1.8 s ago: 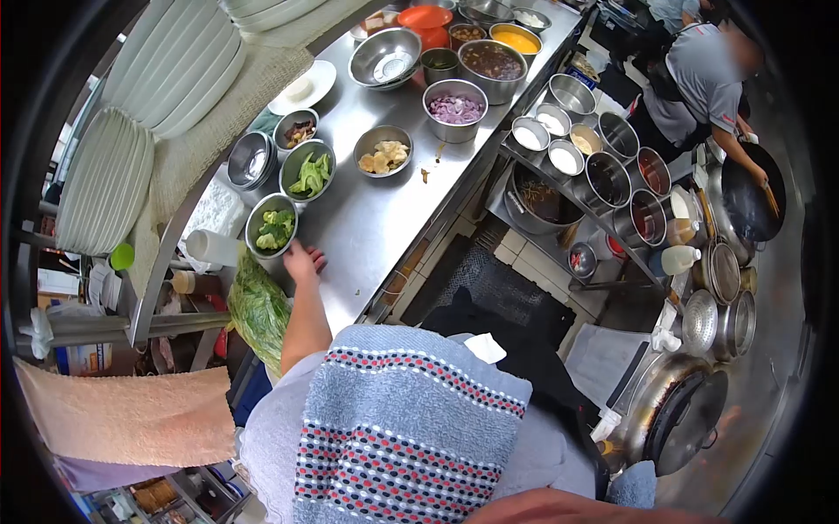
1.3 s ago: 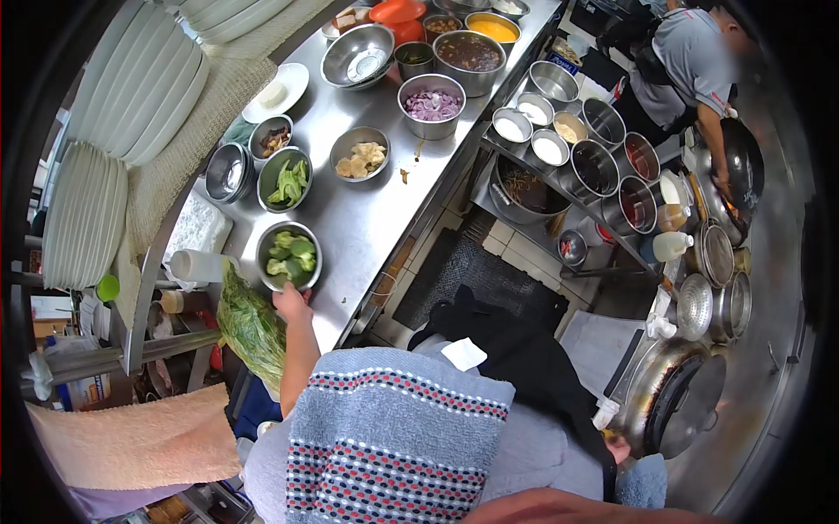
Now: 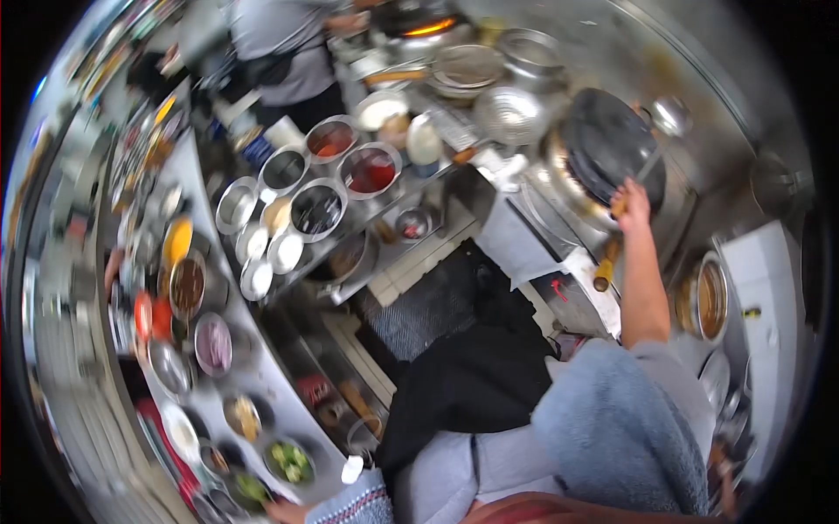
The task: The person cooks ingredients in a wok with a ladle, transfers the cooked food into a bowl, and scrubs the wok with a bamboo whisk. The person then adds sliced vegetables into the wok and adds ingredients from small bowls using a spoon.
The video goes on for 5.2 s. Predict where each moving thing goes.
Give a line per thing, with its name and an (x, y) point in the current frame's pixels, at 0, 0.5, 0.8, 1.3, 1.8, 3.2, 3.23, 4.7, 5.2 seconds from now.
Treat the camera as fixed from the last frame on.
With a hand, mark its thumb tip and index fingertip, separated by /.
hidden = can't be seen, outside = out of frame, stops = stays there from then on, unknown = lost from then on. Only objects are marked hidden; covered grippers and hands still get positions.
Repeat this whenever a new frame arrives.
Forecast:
steel bowl for sliced green vegetables: (248, 490) (230, 387) (331, 234) (413, 167) (586, 103) (365, 324) (370, 322) (411, 231) (405, 221)
sliced green vegetables: (249, 489) (237, 381) (341, 228) (409, 178) (560, 118) (612, 151) stops
long steel ladle with wooden handle: (652, 156) (575, 60) (553, 58) (572, 42) (649, 120) (550, 41) (551, 40) (562, 53) (578, 41)
left hand: (256, 477)/(258, 473) (259, 402)/(259, 401) (337, 249)/(329, 243) (418, 181)/(405, 171) (568, 111)/(564, 87) (379, 317)/(350, 307) (382, 315)/(354, 304) (412, 236)/(403, 223) (402, 229)/(397, 218)
right hand: (626, 177)/(629, 183) (570, 77)/(573, 77) (537, 71)/(545, 66) (577, 47)/(575, 49) (650, 138)/(653, 140) (551, 40)/(554, 43) (553, 40)/(556, 43) (556, 77)/(561, 67) (585, 48)/(583, 50)

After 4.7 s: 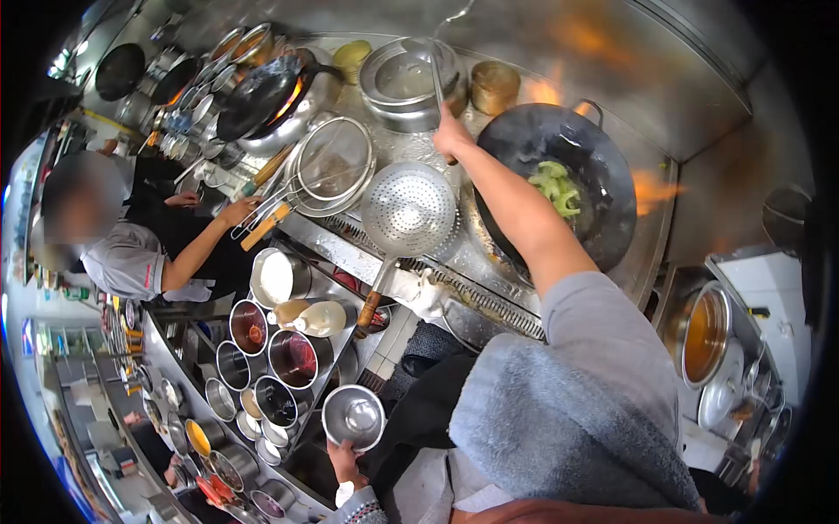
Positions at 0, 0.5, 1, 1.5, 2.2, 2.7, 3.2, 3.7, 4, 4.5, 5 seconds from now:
steel bowl for sliced green vegetables: (353, 418) (344, 407) (370, 302) (401, 309) (392, 305) (378, 316) (400, 344) (403, 336) (380, 352) (387, 387) (370, 395)
long steel ladle with wooden handle: (437, 85) (444, 77) (604, 194) (689, 337) (686, 387) (592, 274) (624, 234) (588, 212) (501, 234) (515, 233) (644, 291)
left hand: (351, 441)/(341, 424) (341, 436)/(335, 419) (339, 349)/(343, 325) (363, 349)/(375, 332) (349, 348)/(361, 329) (345, 371)/(353, 349) (402, 391)/(401, 370) (421, 390)/(419, 364) (410, 411)/(405, 387) (402, 431)/(395, 408) (352, 465)/(339, 448)
right hand: (441, 132)/(444, 107) (460, 85)/(458, 89) (617, 247)/(617, 253) (626, 400)/(659, 385) (624, 463)/(656, 439) (556, 353)/(588, 319) (604, 337)/(630, 309) (607, 355)/(625, 303) (544, 337)/(544, 287) (565, 345)/(564, 294) (611, 343)/(617, 328)

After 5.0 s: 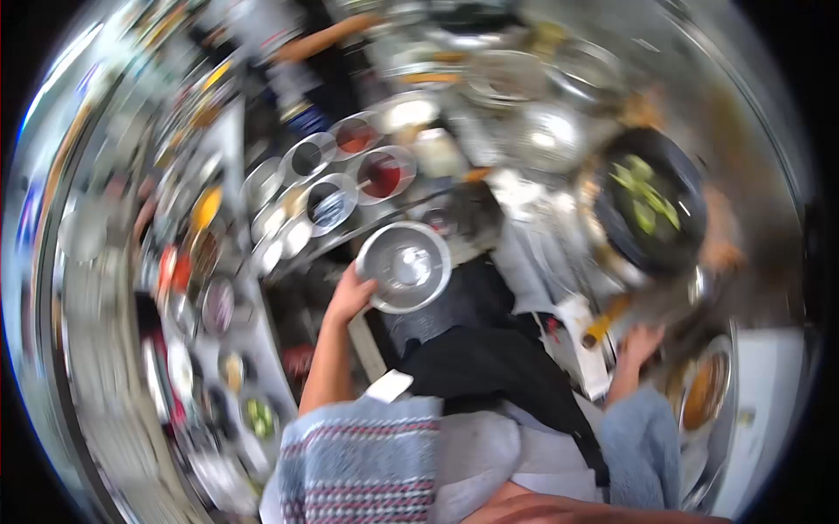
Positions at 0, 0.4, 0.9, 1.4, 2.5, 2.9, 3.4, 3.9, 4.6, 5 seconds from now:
steel bowl for sliced green vegetables: (404, 267) (306, 297) (212, 351) (200, 362) stops
long steel ladle with wooden handle: (679, 312) hidden hidden hidden hidden hidden (612, 353) stops
steel container of white powder: hidden hidden hidden (93, 293) (110, 239) (113, 217) (240, 218) (450, 233) (558, 224) (490, 242)
small metal spoon: hidden hidden hidden hidden hidden (125, 208) (266, 211) (475, 233) (676, 225) (502, 250)
left hand: (374, 281)/(373, 258) (261, 346)/(255, 338) (189, 383)/(191, 379) (115, 342)/(112, 338) (116, 237)/(105, 243) (129, 226)/(124, 227) (262, 237)/(254, 232) (425, 254)/(428, 247) (524, 243)/(526, 231) (462, 268)/(461, 256)
right hand: (644, 327)/(652, 319) (544, 340)/(545, 327) (474, 306)/(474, 288) (473, 306)/(470, 291) (492, 320)/(495, 319) (398, 267)/(402, 275) (283, 225)/(293, 243) (502, 251)/(493, 275) (680, 248)/(666, 260) (536, 260)/(531, 281)

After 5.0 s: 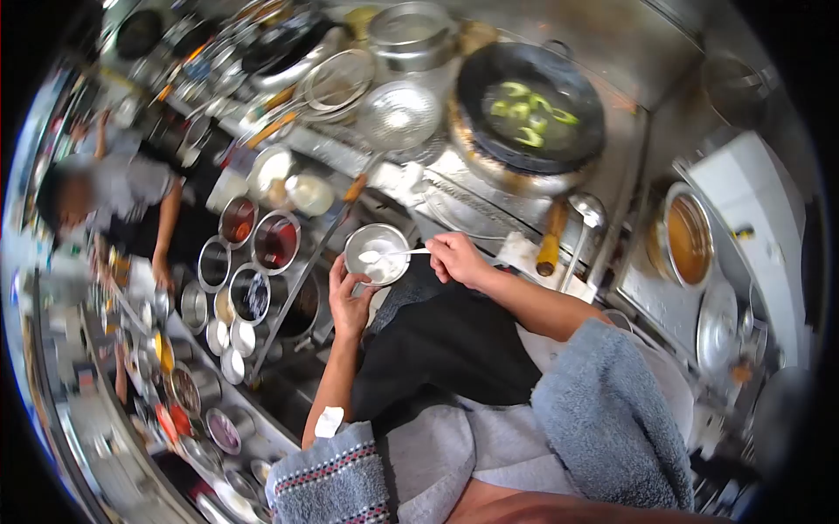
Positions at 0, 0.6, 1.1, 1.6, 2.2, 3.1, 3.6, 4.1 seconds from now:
steel container of white powder: (378, 254) (150, 417) (102, 437) (105, 436) hidden hidden hidden hidden
white cloth: (451, 239) (451, 239) (451, 239) (451, 239) (451, 239) (427, 269) (419, 277) (430, 279)
left hand: (375, 288)/(367, 279) (171, 417)/(164, 423) (102, 435)/(103, 441) (110, 433)/(107, 446) (252, 342)/(251, 334) (446, 271)/(457, 270) (384, 247)/(381, 245) (395, 247)/(391, 244)
right hand: (429, 242)/(437, 262) (404, 309)/(402, 301) (401, 328)/(403, 322) (442, 358)/(445, 351) (487, 298)/(504, 289) (451, 247)/(443, 257) (417, 288)/(415, 287) (419, 282)/(419, 277)

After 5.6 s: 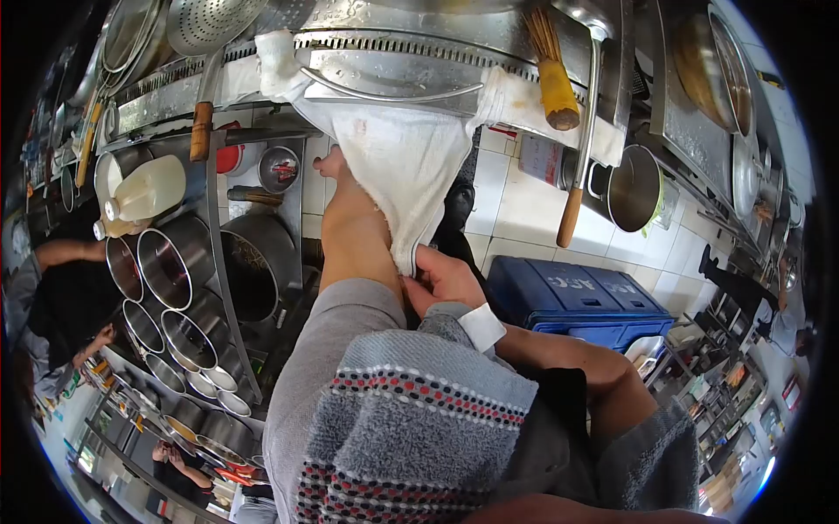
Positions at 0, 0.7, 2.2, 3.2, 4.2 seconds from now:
white cloth: (404, 170) (412, 157) (441, 167) (380, 127) hidden
left hand: (350, 139)/(335, 146) (377, 123)/(367, 130) (400, 201)/(393, 191) (467, 360)/(459, 356) (465, 480)/(467, 491)
right hand: (402, 280)/(398, 259) (424, 248)/(414, 222) (490, 233)/(492, 222) (448, 186)/(442, 178) (390, 358)/(382, 354)

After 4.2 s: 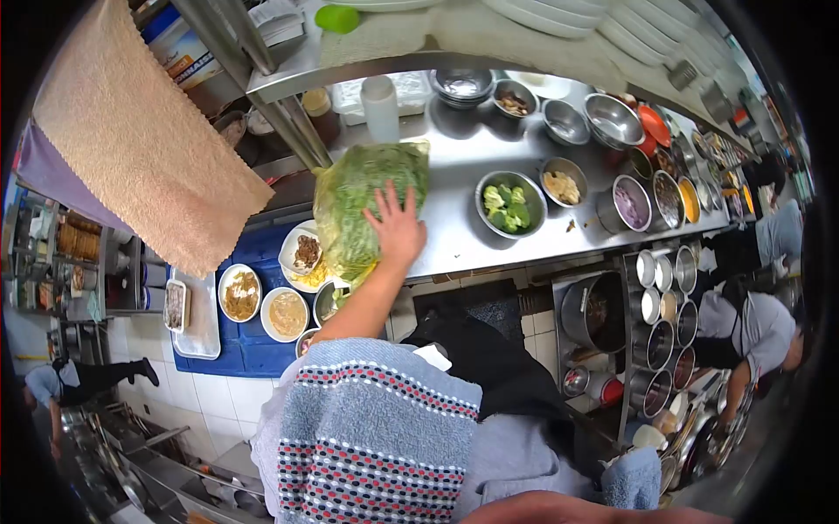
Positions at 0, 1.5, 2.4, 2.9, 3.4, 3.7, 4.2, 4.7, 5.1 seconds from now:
left hand: (419, 221)/(403, 190) (455, 457)/(449, 456) (456, 305)/(462, 290) (484, 345)/(492, 338) (441, 365)/(438, 357) (488, 385)/(486, 376) (443, 372)/(438, 368) (419, 274)/(418, 270) (417, 275)/(416, 274)
right hand: (539, 380)/(540, 371) (518, 297)/(504, 291) (564, 383)/(561, 384) (552, 431)/(550, 426) (602, 303)/(599, 301) (582, 320)/(577, 317) (594, 301)/(590, 301) (579, 325)/(576, 319) (571, 349)/(571, 345)

